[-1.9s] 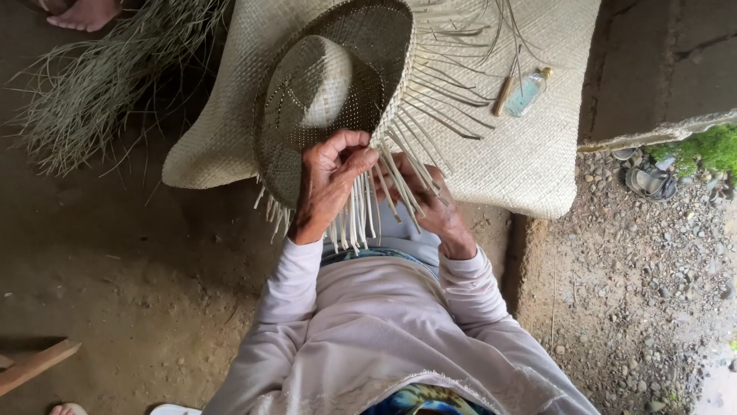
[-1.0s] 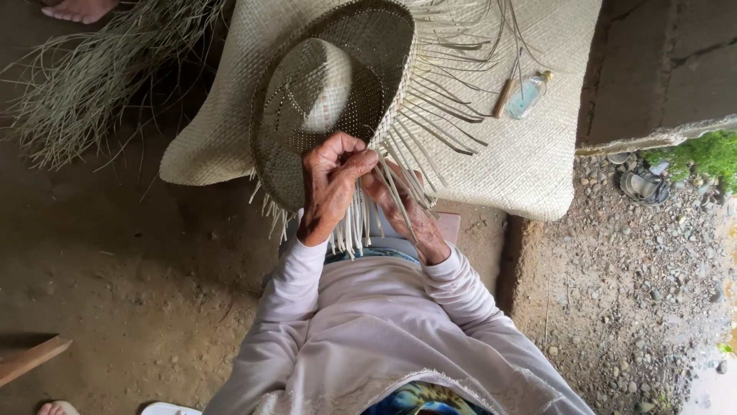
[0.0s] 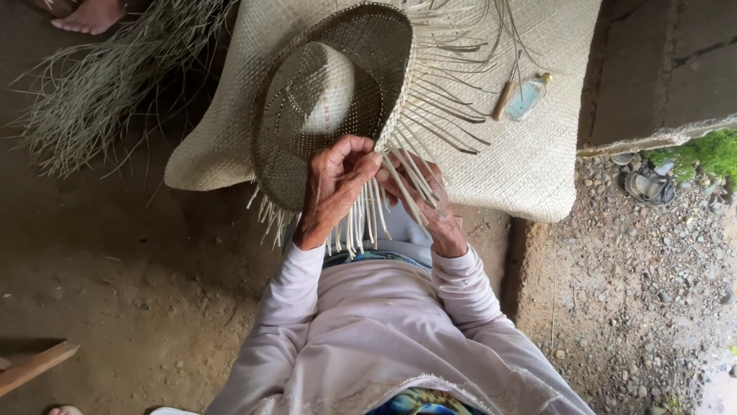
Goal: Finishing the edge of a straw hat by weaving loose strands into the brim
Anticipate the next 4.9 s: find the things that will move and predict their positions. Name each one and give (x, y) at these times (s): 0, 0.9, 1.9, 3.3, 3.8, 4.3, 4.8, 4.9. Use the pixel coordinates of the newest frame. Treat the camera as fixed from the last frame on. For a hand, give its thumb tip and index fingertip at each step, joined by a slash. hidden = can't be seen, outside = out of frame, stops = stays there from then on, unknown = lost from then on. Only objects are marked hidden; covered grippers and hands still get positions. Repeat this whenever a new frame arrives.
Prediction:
woven straw hat: (333, 107) (329, 108) (328, 108) (322, 90) (324, 38) (327, 70) (326, 79) (326, 80)
left hand: (385, 161)/(384, 153) (381, 155)/(374, 161) (373, 163)/(372, 151) (376, 143)/(373, 134) (372, 127)/(370, 122) (386, 130)/(376, 130) (371, 133)/(363, 135) (367, 134)/(359, 135)
right hand: (380, 177)/(381, 183) (371, 180)/(367, 187) (396, 173)/(394, 179) (378, 167)/(375, 169) (383, 149)/(389, 154) (371, 152)/(377, 157) (360, 161)/(364, 173) (361, 162)/(365, 176)

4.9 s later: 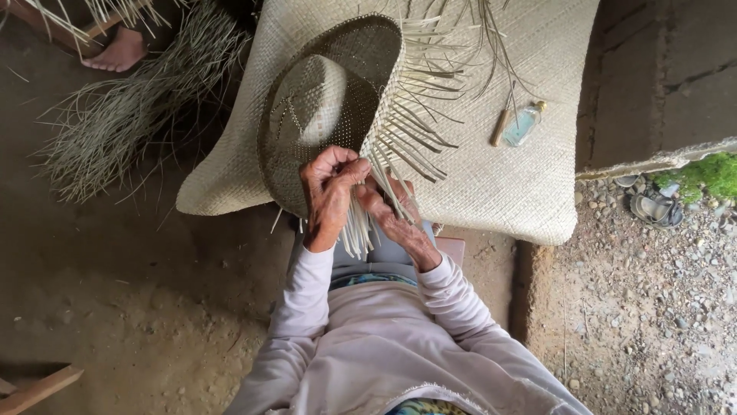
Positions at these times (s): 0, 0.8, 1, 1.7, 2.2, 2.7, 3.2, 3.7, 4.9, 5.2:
woven straw hat: (329, 113) (334, 114) (333, 114) (332, 118) (333, 118) (336, 123) (329, 124) (331, 122) (329, 123) (327, 92)
left hand: (367, 161)/(361, 163) (377, 171)/(374, 164) (383, 174)/(382, 166) (386, 181)/(387, 172) (379, 177)/(382, 169) (395, 172)/(389, 178) (384, 165)/(380, 173) (389, 172)/(388, 168) (390, 172)/(383, 173) (387, 125)/(382, 125)
right hand: (362, 188)/(366, 201) (388, 180)/(383, 196) (384, 181)/(379, 191) (388, 182)/(381, 187) (373, 197)/(372, 191) (373, 187)/(379, 199) (366, 189)/(371, 206) (394, 205)/(395, 217) (379, 205)/(380, 219) (397, 165)/(380, 163)

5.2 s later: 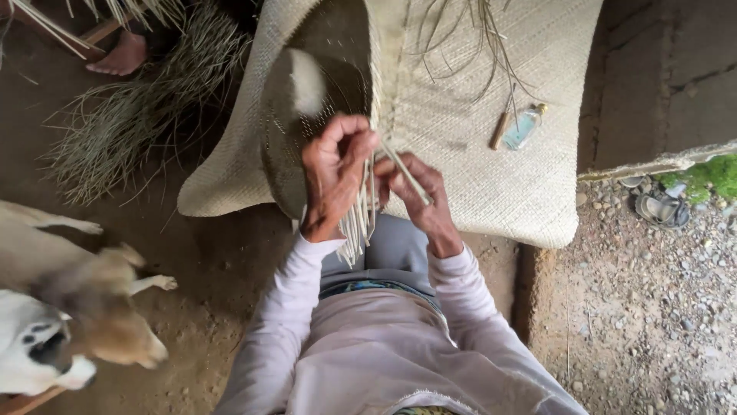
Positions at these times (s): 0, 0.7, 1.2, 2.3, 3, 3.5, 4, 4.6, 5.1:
woven straw hat: (320, 106) (357, 72) (350, 78) (340, 84) (337, 95) stops
left hand: (379, 139)/(375, 139) (372, 140)/(371, 129) (373, 142)/(368, 141) (363, 149)/(359, 142) (361, 157)/(353, 159) (358, 155)/(350, 151) (371, 164)/(367, 161) (358, 159)/(351, 162) (372, 162)/(366, 152)
right hand: (391, 177)/(375, 175) (395, 155)/(387, 156) (377, 171)/(373, 173) (384, 182)/(374, 182) (358, 182)/(358, 175) (349, 196)/(355, 203) (368, 180)/(375, 180) (353, 188)/(361, 210) (378, 186)/(373, 192)

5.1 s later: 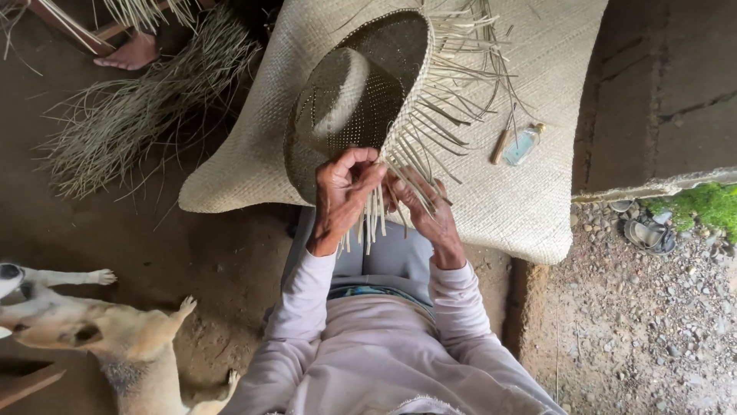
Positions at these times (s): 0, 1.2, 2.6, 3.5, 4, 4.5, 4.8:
woven straw hat: (356, 104) (352, 111) stops
left hand: (386, 166)/(380, 157) (374, 164)/(368, 168) (371, 174)/(372, 162) (376, 170)/(372, 174) (375, 169)/(368, 174) (375, 163)/(372, 161) (381, 172)/(379, 161)
right hand: (390, 190)/(384, 195) (367, 199)/(373, 216) (392, 183)/(389, 184) (362, 191)/(364, 202) (358, 205)/(356, 203) (374, 205)/(369, 208) (381, 188)/(381, 190)

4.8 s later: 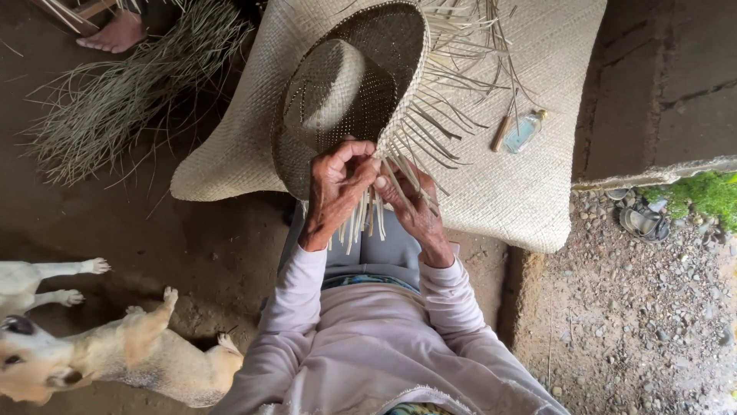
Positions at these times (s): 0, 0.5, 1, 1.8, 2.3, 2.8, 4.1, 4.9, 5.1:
woven straw hat: (348, 99) (349, 108) (349, 110) (349, 107) (348, 112) (348, 113) (350, 114) (345, 107) (346, 108)
left hand: (380, 160)/(378, 147) (388, 162)/(381, 170) (383, 164)/(376, 170) (387, 163)/(376, 162) (381, 160)/(371, 162) (379, 161)/(371, 162) (396, 168)/(388, 172) (384, 158)/(377, 156) (381, 165)/(380, 159)
right hand: (380, 176)/(379, 178) (367, 184)/(372, 195) (366, 199)/(365, 204) (371, 181)/(372, 191) (363, 186)/(363, 191) (363, 195)/(366, 212) (365, 182)/(371, 187) (382, 193)/(381, 199) (387, 181)/(386, 186)

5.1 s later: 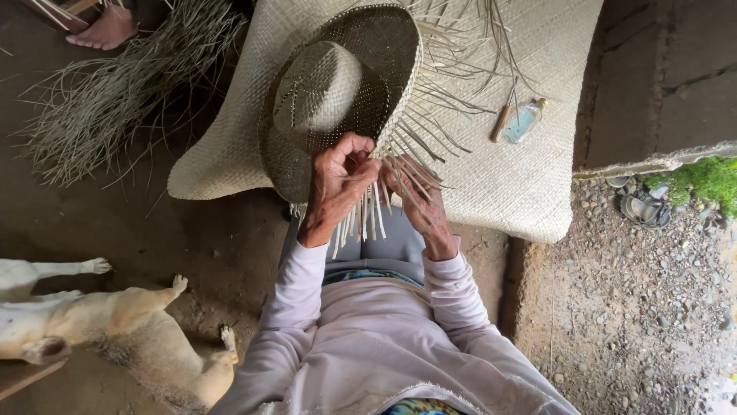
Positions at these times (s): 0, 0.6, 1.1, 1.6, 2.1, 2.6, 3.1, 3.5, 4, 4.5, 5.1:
woven straw hat: (340, 101) (338, 108) (335, 110) (337, 107) (334, 113) stops
left hand: (377, 160)/(376, 153) (392, 159)/(383, 167) (380, 159)/(373, 162) (379, 164)/(378, 154) (390, 164)/(380, 168) (378, 159)/(370, 162) (381, 168)/(382, 159) (386, 163)/(379, 163) (377, 158)/(371, 163) (380, 154)/(377, 156) (391, 166)/(385, 164)
right hand: (384, 176)/(383, 181) (360, 180)/(365, 190) (360, 191)/(364, 201) (386, 172)/(381, 181) (365, 187)/(371, 197) (359, 194)/(365, 206) (391, 176)/(380, 181) (378, 182)/(380, 191) (352, 180)/(361, 198) (366, 199)/(373, 206) (376, 176)/(376, 182)

